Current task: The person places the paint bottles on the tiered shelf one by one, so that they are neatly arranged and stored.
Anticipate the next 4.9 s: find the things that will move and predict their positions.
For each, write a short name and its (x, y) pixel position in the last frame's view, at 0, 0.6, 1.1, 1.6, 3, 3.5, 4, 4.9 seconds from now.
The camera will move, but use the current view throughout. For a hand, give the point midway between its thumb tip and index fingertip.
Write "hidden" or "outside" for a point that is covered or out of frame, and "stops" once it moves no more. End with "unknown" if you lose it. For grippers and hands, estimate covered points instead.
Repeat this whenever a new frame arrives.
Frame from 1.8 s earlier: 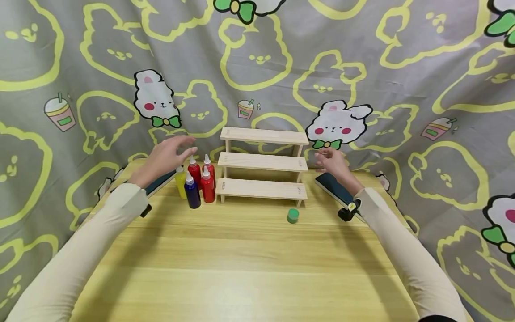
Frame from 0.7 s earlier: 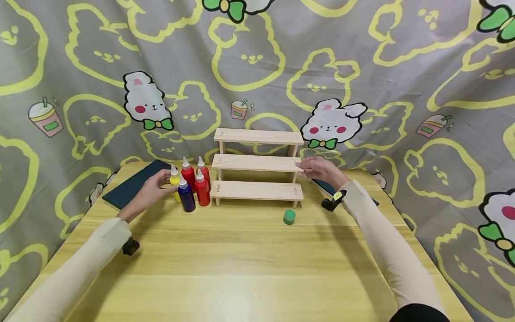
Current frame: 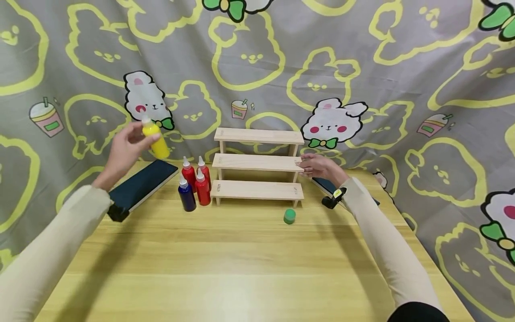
yellow paint bottle: (155, 140) (204, 111) (230, 117) (235, 119) (275, 122) stops
left hand: (153, 131) (204, 101) (232, 106) (236, 109) (278, 111) (279, 111) (262, 106) (212, 149)

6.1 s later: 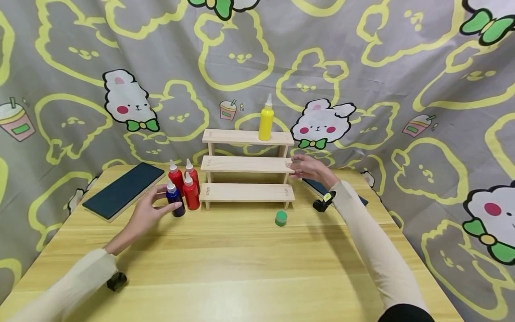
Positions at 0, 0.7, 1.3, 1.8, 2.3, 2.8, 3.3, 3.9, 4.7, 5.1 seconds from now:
dark blue paint bottle: (175, 200) (170, 198) (170, 146) (207, 120) (218, 120) (244, 122) (250, 122) stops
left hand: (172, 195) (168, 193) (167, 140) (205, 114) (218, 114) (244, 115) (250, 117) (250, 116) (223, 112) (198, 120)

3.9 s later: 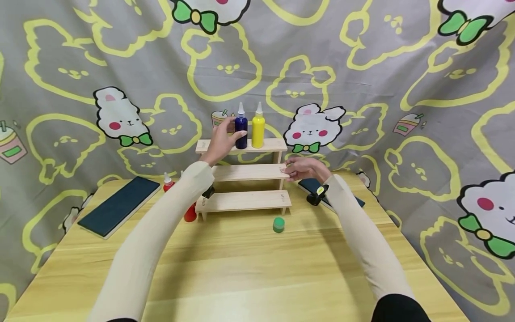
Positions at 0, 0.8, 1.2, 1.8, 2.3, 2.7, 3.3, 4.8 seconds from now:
red paint bottle: (168, 185) (168, 185) (168, 185) (168, 185) (168, 185) (168, 196) (162, 184) (223, 132)
left hand: (241, 124) (213, 122) (189, 130) (174, 154) (155, 162) (168, 184) (160, 174) (224, 121)

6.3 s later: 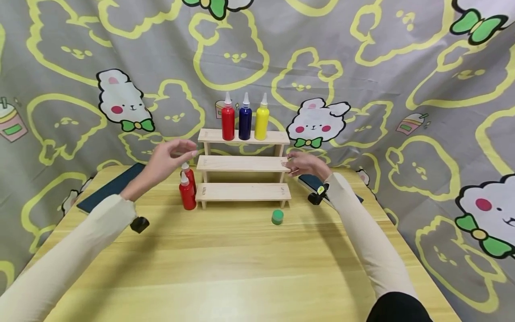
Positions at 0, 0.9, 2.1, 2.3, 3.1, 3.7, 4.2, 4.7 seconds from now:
red paint bottle: (188, 195) (188, 196) (195, 186) (205, 176) (250, 152) (267, 150) stops
left hand: (195, 150) (188, 191) (196, 181) (206, 171) (252, 147) (271, 147) (268, 149) (249, 150)

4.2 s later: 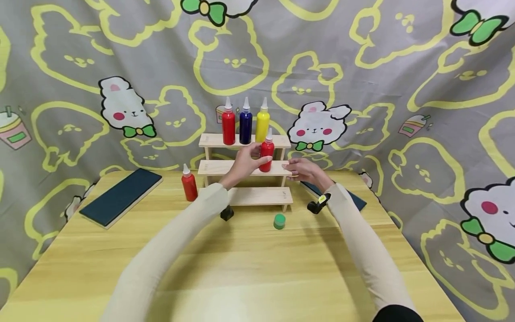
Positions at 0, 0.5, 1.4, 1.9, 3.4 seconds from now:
red paint bottle: (189, 185) (189, 185) (189, 185) (189, 185) (184, 165)
left hand: (269, 153) (249, 154) (186, 161) (182, 170) (186, 157)

